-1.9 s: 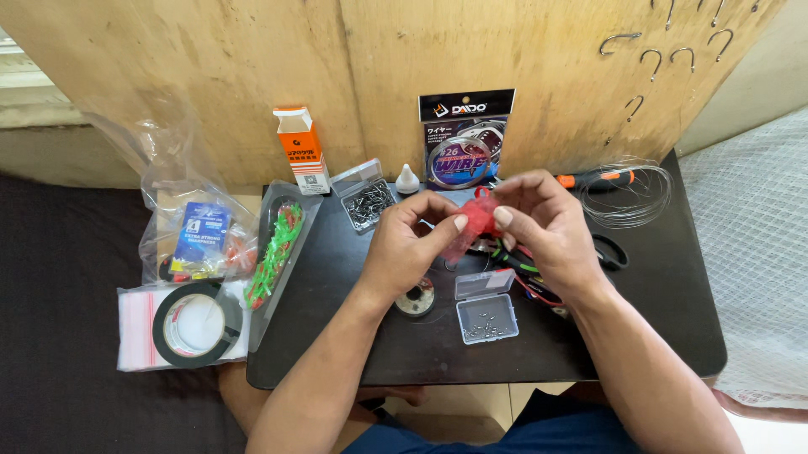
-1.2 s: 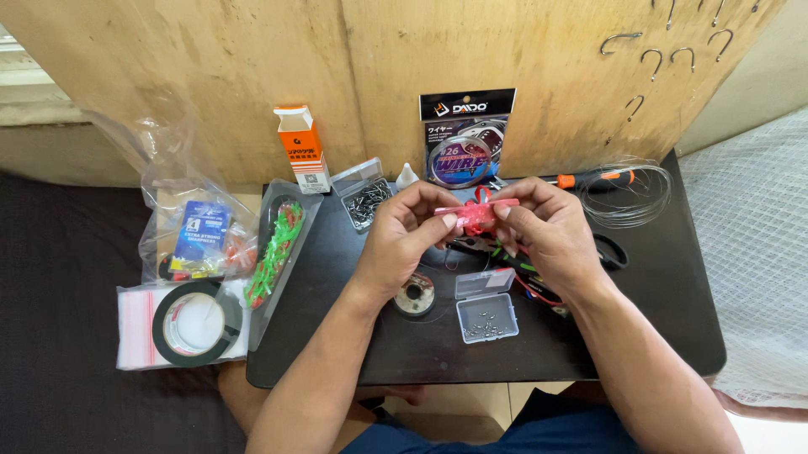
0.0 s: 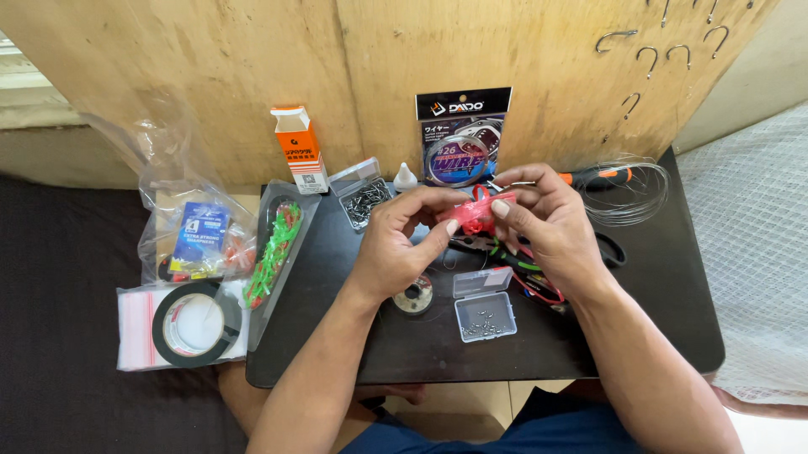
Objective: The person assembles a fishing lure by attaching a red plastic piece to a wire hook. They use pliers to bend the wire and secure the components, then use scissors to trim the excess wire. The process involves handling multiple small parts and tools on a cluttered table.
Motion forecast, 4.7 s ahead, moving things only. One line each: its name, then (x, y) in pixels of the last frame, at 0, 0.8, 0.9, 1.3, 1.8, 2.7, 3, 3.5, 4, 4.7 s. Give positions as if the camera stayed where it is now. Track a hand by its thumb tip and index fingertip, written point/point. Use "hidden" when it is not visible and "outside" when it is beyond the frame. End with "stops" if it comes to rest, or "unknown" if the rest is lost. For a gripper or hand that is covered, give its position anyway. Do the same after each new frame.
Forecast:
small red plastic strip: (475, 214) (489, 210) (490, 208) (496, 207) (495, 215) (488, 202) (485, 214) (477, 222) stops
left hand: (459, 222)/(467, 194) (471, 219)/(471, 209) (478, 220)/(476, 211) (484, 227)/(480, 220) (485, 228)/(483, 221) (483, 225)/(478, 217) (484, 229)/(480, 214) (481, 230)/(485, 200) (485, 232)/(492, 212) (478, 229)/(474, 218)
right hand: (497, 207)/(499, 182) (480, 212)/(482, 202) (488, 210)/(491, 204) (482, 207)/(485, 204) (507, 190)/(505, 187) (478, 209)/(484, 198) (484, 208)/(485, 201) (480, 213)/(480, 209) (487, 218)/(494, 217) (475, 231)/(479, 223)

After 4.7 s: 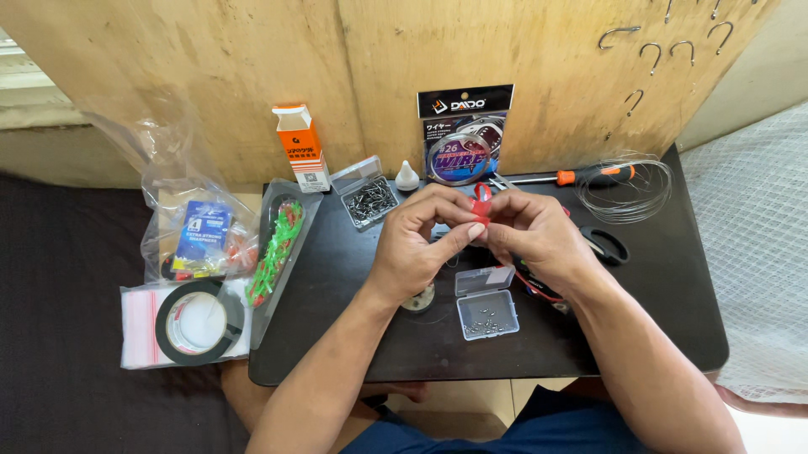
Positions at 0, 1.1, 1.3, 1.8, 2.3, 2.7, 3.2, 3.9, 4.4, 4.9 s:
left hand: (481, 227)/(476, 216) (488, 238)/(484, 229) (489, 239)/(485, 230) (484, 228)/(479, 217) (480, 225)/(468, 201) (481, 227)/(467, 194) (480, 227)/(464, 188) (474, 225)/(471, 218) (480, 226)/(472, 209) (481, 228)/(471, 219)
right hand: (477, 230)/(481, 221) (492, 217)/(487, 201) (490, 218)/(488, 211) (486, 217)/(484, 214) (493, 215)/(480, 216) (479, 222)/(478, 216) (482, 218)/(484, 216) (483, 221)/(483, 201) (490, 212)/(493, 208) (487, 213)/(488, 212)

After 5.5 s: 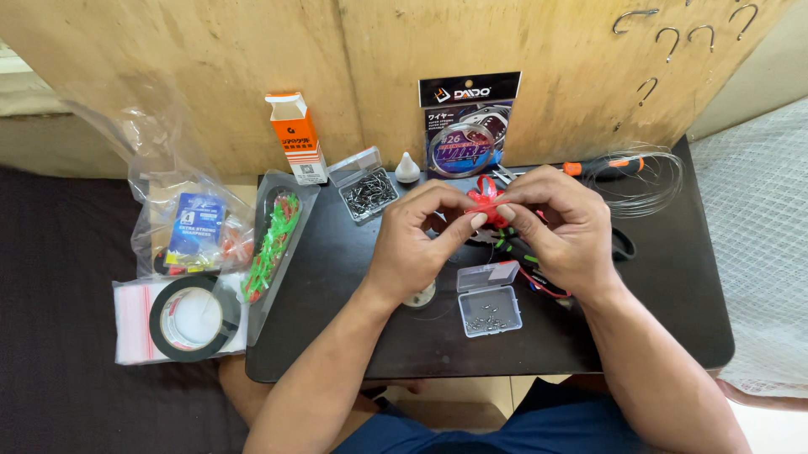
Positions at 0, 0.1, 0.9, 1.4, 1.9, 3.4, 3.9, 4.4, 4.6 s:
small red plastic strip: (489, 211) (488, 211) (479, 208) (479, 210) (475, 214) (461, 235) (467, 234) (400, 312) (407, 302)
left hand: (483, 216)/(478, 204) (481, 213)/(475, 207) (475, 212)/(470, 215) (473, 208)/(466, 216) (468, 212)/(465, 204) (446, 240)/(445, 230) (458, 237)/(456, 224) (392, 312)/(392, 306) (396, 303)/(394, 302)
right hand: (499, 204)/(498, 202) (498, 202)/(500, 201) (485, 207)/(486, 197) (490, 200)/(491, 201) (483, 204)/(485, 203) (472, 144)/(473, 145) (497, 167)/(490, 167) (577, 137)/(573, 149) (589, 133)/(591, 141)

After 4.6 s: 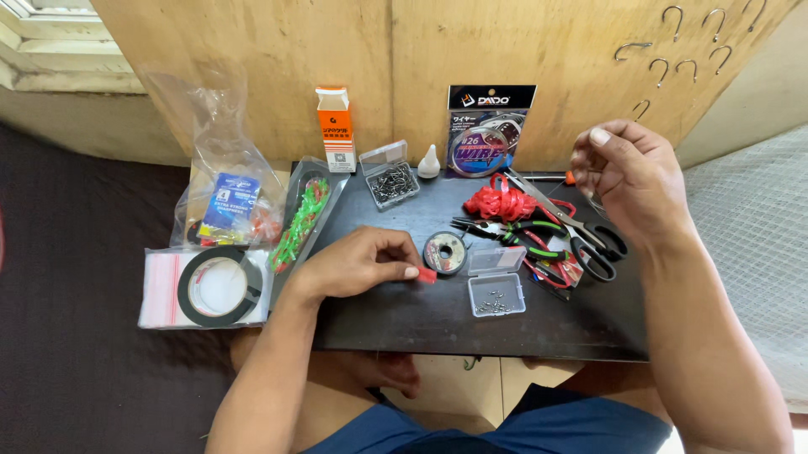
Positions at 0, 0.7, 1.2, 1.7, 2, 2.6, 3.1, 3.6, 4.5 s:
small red plastic strip: (427, 274) (326, 230) (397, 237) (399, 239) (419, 254) (374, 275) (435, 251) (395, 225) (357, 171)
black-handled scissors: (573, 226) (573, 226) (573, 226) (586, 216) (584, 218) (612, 220) (571, 222) (538, 234) (461, 279)
bundle of red plastic ribbon: (500, 202) (500, 202) (500, 202) (500, 202) (504, 181) (493, 186) stops
left hand: (417, 273)/(415, 273) (319, 236)/(315, 239) (385, 237)/(384, 241) (389, 239)/(384, 238) (411, 252)/(405, 254) (366, 273)/(354, 281) (426, 251)/(416, 253) (389, 225)/(386, 226) (350, 176)/(343, 177)
right hand: (594, 136)/(595, 143) (576, 188)/(577, 199) (599, 246)/(603, 235) (591, 253)/(600, 241) (594, 258)/(607, 233) (641, 269)/(656, 238) (596, 265)/(615, 245) (558, 274)/(560, 279) (530, 330)/(503, 342)

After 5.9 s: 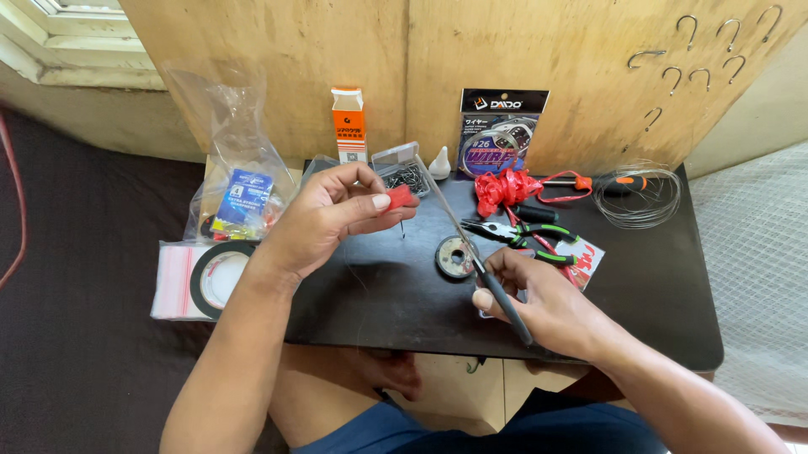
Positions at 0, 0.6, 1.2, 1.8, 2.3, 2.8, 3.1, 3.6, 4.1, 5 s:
small red plastic strip: (399, 198) (384, 170) (421, 195) (385, 180) (383, 160) (412, 161) (432, 162) (389, 147) (384, 238) (371, 207)
black-handled scissors: (477, 260) (475, 256) (473, 251) (585, 220) (595, 236) (575, 223) stops
left hand: (390, 197)/(389, 198) (375, 174)/(371, 174) (409, 200)/(405, 202) (376, 190)/(369, 187) (374, 168)/(368, 168) (402, 169)/(394, 168) (421, 169)/(415, 172) (381, 154)/(375, 159) (374, 238)/(378, 231) (361, 207)/(357, 209)
right hand: (473, 295)/(483, 286) (482, 290)/(473, 300) (464, 280)/(473, 283) (566, 248)/(587, 235) (612, 269)/(635, 240) (584, 231)/(608, 211) (467, 217)/(472, 168) (452, 175)/(453, 186) (526, 140)/(519, 134) (557, 216)/(558, 215)

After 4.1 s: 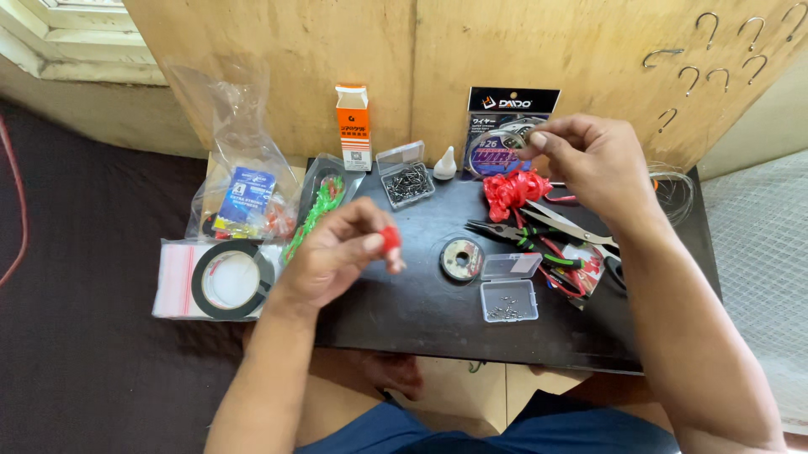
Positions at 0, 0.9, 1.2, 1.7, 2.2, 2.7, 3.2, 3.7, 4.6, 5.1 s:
small red plastic strip: (389, 240) (377, 209) (489, 213) (447, 175) (405, 213) (396, 221) (400, 191) (437, 192) (415, 152) (423, 164)
metal fishing hook: hidden hidden hidden hidden hidden hidden (429, 163) (440, 156) (461, 172) (472, 156)
left hand: (379, 239)/(383, 233) (366, 209)/(362, 211) (477, 214)/(467, 215) (440, 176)/(440, 174) (397, 211)/(397, 209) (387, 221)/(389, 217) (394, 193)/(395, 191) (431, 194)/(431, 190) (409, 161)/(408, 154) (417, 172)/(413, 163)
right hand: (536, 139)/(529, 134) (566, 218)/(567, 217) (561, 197)/(538, 164) (523, 184)/(517, 179) (449, 173)/(445, 165) (422, 181)/(428, 179) (433, 160)/(436, 160) (444, 164)/(439, 168) (470, 177)/(464, 182) (476, 162)/(480, 153)

